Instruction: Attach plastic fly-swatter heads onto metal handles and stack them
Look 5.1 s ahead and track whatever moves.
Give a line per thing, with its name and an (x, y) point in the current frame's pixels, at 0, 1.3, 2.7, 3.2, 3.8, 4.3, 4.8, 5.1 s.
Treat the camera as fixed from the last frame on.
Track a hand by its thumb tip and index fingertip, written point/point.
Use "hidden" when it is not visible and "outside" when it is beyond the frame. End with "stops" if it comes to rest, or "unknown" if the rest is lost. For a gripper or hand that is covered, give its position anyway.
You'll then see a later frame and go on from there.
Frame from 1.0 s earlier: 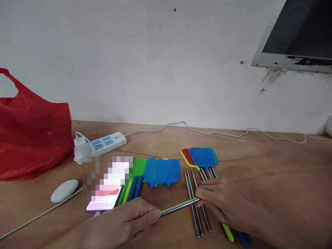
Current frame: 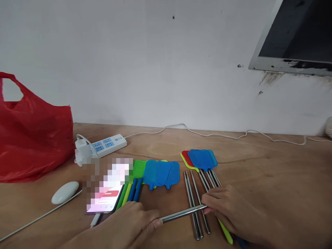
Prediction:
bare metal rod: (182, 213) (176, 205) (171, 195) (168, 196) (188, 209) (192, 209) (192, 207) (194, 205)
left hand: (161, 221)/(149, 238) (146, 213)/(139, 226) (164, 206)/(158, 217) (159, 206)/(161, 204) (167, 212)/(168, 218) stops
right hand: (207, 203)/(215, 219) (212, 197)/(208, 206) (204, 164)/(200, 169) (204, 170)/(200, 175) (203, 174)/(199, 181) (192, 201)/(187, 181) (191, 209)/(185, 184) (193, 199)/(188, 184)

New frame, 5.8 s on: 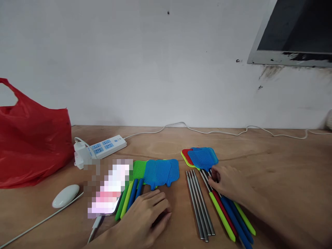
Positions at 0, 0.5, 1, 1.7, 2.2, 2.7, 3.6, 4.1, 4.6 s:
blue swatter head: (204, 158) (199, 147) (218, 150) (219, 160) (215, 168) (205, 174) (208, 163) (195, 175) (158, 174)
metal swatter rod: hidden (222, 175) (208, 176) (190, 184) (183, 194) (177, 199) (179, 199) stops
blue handle grip: (241, 221) (254, 211) (196, 210) (168, 205) (161, 213) hidden hidden hidden hidden
left hand: (168, 212)/(167, 221) (167, 213)/(166, 221) (169, 208)/(169, 216) (173, 212)/(170, 219) (174, 211)/(169, 218) (174, 207)/(164, 228) (174, 206)/(167, 230) (175, 208)/(166, 233) (176, 210)/(168, 232)
right hand: (211, 177)/(216, 181) (210, 161)/(210, 166) (211, 162)/(207, 168) (204, 173)/(203, 177) (205, 174)/(200, 185) (201, 175)/(209, 191) (205, 166)/(220, 181) (203, 169)/(209, 179) (200, 175)/(191, 174)

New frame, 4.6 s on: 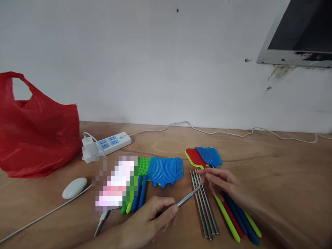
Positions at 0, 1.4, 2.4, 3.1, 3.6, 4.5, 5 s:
metal swatter rod: (186, 198) (211, 181) (197, 186) (196, 198) (198, 198) (199, 203) (198, 181)
blue handle grip: hidden (201, 211) (178, 196) (182, 203) (182, 204) (187, 207) (183, 187)
left hand: (182, 206)/(173, 228) (163, 193)/(163, 201) (170, 202)/(168, 210) (176, 212)/(169, 224) (176, 208)/(168, 223) (176, 205)/(164, 227) (173, 188)/(167, 210)
right hand: (206, 174)/(195, 172) (214, 164)/(214, 170) (205, 181)/(205, 182) (204, 195)/(192, 195) (202, 195)/(198, 195) (210, 199)/(200, 199) (217, 175)/(207, 175)

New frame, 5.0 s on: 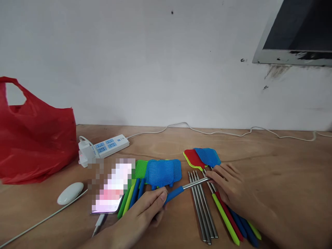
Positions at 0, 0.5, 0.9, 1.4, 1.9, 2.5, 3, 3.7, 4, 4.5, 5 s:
metal swatter rod: (196, 183) (201, 169) (202, 173) (202, 176) (190, 200) (188, 198) (191, 203) (192, 203) (192, 198) (192, 197) (200, 193)
blue handle grip: (173, 194) (154, 200) (140, 184) (141, 194) stops
left hand: (170, 192)/(164, 214) (164, 197)/(165, 181) (146, 193)/(149, 175) (142, 192)/(149, 179) (167, 204)/(169, 199) (170, 213)/(167, 222) (174, 221)/(170, 232) (175, 220)/(172, 226) (173, 218)/(168, 231) (173, 214)/(168, 227) (176, 215)/(169, 231)
right hand: (215, 177)/(205, 176) (210, 176)/(203, 175) (207, 176)/(203, 176) (204, 179)/(201, 178) (199, 202)/(196, 202) (201, 183)/(208, 200) (205, 180)/(218, 203) (203, 181)/(219, 202) (207, 174)/(223, 193) (206, 171)/(223, 192) (216, 170)/(228, 194)

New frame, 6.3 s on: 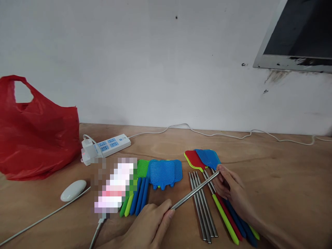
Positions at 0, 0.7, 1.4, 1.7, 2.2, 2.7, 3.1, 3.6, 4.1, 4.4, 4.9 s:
metal swatter rod: (195, 191) (193, 198) (191, 194) (206, 199) (217, 197) (215, 209) stops
blue fly swatter: (213, 170) (213, 170) (213, 170) (213, 170) (213, 170) (213, 170) (213, 170) (213, 170) (219, 174) (222, 176) (237, 182)
left hand: (174, 212)/(170, 226) (171, 220)/(172, 227) (172, 208)/(167, 221) (174, 212)/(171, 220) (172, 211)/(173, 220) (170, 210)/(170, 220) stops
right hand: (219, 166)/(222, 183) (218, 171)/(226, 191) (206, 182)/(206, 197) (216, 167)/(212, 177) (206, 173)/(204, 161) (215, 176)/(216, 179) (211, 182)/(216, 188) (217, 175)/(221, 177) (217, 176)/(220, 180) (218, 179)/(224, 184) (217, 165)/(223, 178)

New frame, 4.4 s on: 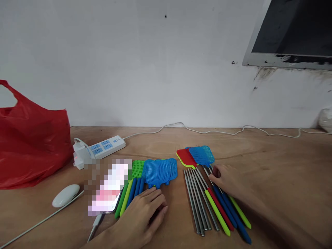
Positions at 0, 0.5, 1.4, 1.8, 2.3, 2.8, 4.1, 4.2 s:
blue fly swatter: (212, 172) (217, 178) (194, 179) (191, 188) (189, 186) (188, 185) (171, 200) (171, 201)
left hand: (165, 207)/(165, 217) (165, 207)/(165, 217) (162, 197)/(169, 202) (166, 207)/(169, 205) (168, 208)/(169, 210) (167, 205)/(167, 204) (175, 201)/(168, 216) (176, 202)/(168, 217)
right hand: (212, 175)/(217, 179) (210, 161)/(215, 174) (203, 170)/(197, 171) (197, 180)/(192, 181) (207, 171)/(202, 182) (203, 170)/(208, 179) (195, 183)/(189, 185) (195, 183)/(192, 189)

